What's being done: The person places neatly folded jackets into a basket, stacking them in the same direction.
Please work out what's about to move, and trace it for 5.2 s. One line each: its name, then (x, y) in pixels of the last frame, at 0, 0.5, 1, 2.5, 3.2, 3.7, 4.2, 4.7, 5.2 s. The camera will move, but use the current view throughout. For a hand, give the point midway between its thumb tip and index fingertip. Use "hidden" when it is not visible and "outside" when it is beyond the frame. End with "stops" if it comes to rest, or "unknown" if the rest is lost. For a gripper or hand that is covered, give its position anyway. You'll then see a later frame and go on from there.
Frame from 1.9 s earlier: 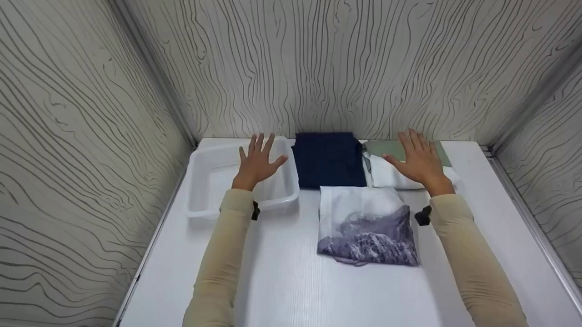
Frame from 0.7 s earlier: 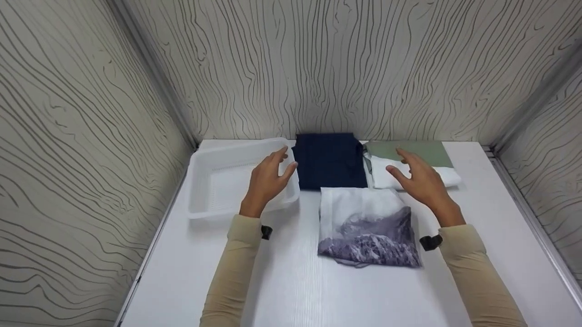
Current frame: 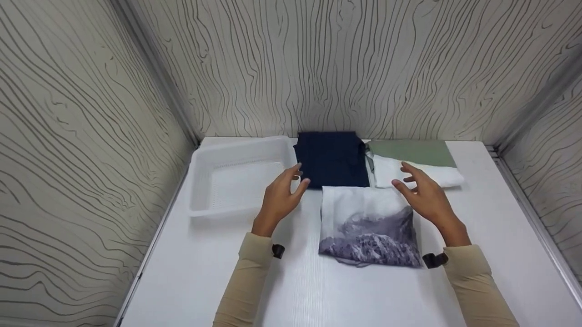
white and purple printed folded jacket: (368, 226) (368, 226) (368, 226) (365, 227) (363, 229) (360, 229) (358, 227) (358, 223) (362, 207)
left hand: (312, 180) (324, 192) (329, 204) (337, 212) (340, 218) (342, 219) (336, 219) (336, 213) (338, 201)
right hand: (405, 180) (406, 189) (409, 199) (399, 215) (394, 214) (387, 220) (387, 220) (386, 215) (394, 201)

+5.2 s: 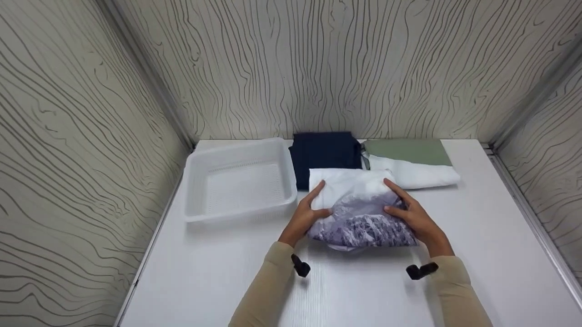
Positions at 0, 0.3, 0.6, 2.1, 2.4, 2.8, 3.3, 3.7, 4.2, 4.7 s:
white and purple printed folded jacket: (358, 208) (356, 202) (350, 194) (313, 174) (303, 172) (291, 171) (277, 171) (267, 169) (256, 170) (251, 170)
left hand: (335, 203) (332, 197) (326, 190) (291, 171) (281, 170) (268, 170) (255, 172) (245, 171) (234, 173) (228, 175)
right hand: (391, 201) (389, 197) (383, 189) (346, 166) (336, 164) (322, 161) (308, 161) (298, 161) (288, 162) (282, 163)

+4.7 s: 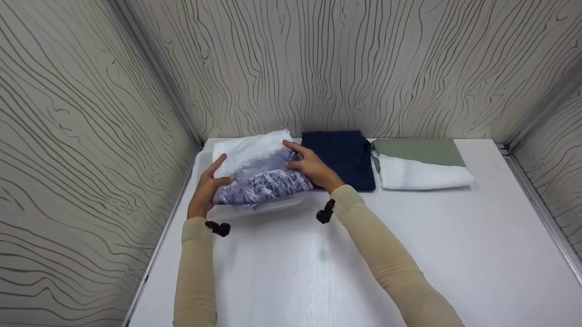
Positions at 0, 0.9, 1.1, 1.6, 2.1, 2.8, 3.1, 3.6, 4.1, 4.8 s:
white and purple printed folded jacket: (259, 169) (255, 172) (254, 176) (251, 182) stops
left hand: (237, 174) (232, 178) (233, 182) (231, 191) (228, 193) (245, 178) (264, 170) (298, 166) (323, 165) (332, 172)
right hand: (291, 162) (286, 167) (285, 170) (285, 181) (288, 184) (310, 169) (331, 163) (360, 163) (375, 171) (375, 184)

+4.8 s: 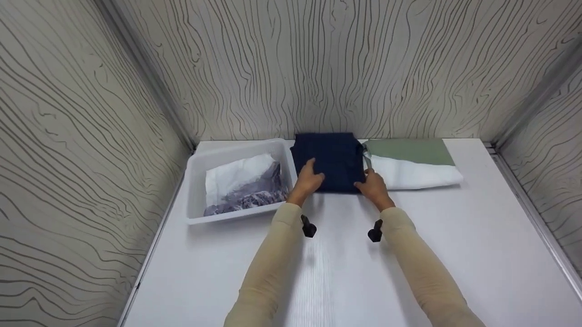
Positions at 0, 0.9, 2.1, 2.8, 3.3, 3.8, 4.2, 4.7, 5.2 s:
navy folded jacket: (329, 163) (333, 173) (338, 189) (342, 195) (342, 198) (342, 200) (341, 203) stops
left hand: (325, 173) (329, 187) (317, 193) (321, 195) (325, 201) (327, 204) stops
right hand: (368, 185) (376, 198) (376, 198) (372, 201) (374, 195) (374, 193) (365, 199) (369, 202) (373, 202)

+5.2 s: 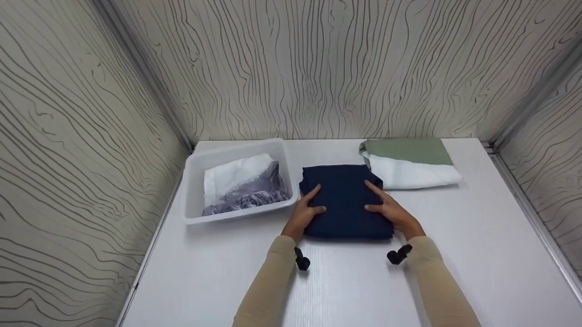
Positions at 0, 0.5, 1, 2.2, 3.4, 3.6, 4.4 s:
navy folded jacket: (345, 202) (351, 193) (354, 182) (329, 170) (290, 168) (285, 169) (264, 172)
left hand: (330, 203) (334, 195) (336, 184) (312, 173) (272, 172) (266, 173) unknown
right hand: (371, 201) (379, 191) (382, 182) (360, 168) (319, 164) (314, 165) (292, 167)

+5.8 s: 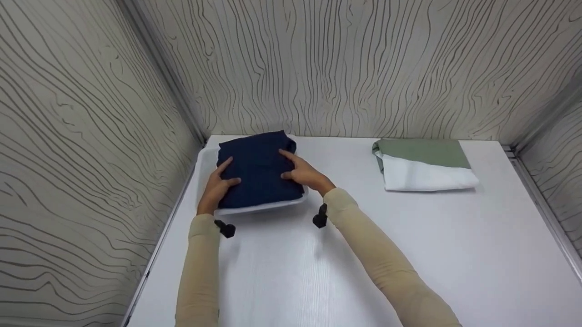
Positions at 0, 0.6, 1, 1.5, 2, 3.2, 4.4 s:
left hand: (242, 176) (244, 186) (238, 184) (237, 182) (260, 170) (348, 169) (361, 183)
right hand: (288, 171) (291, 187) (292, 184) (298, 185) (323, 176) (429, 173) (462, 191)

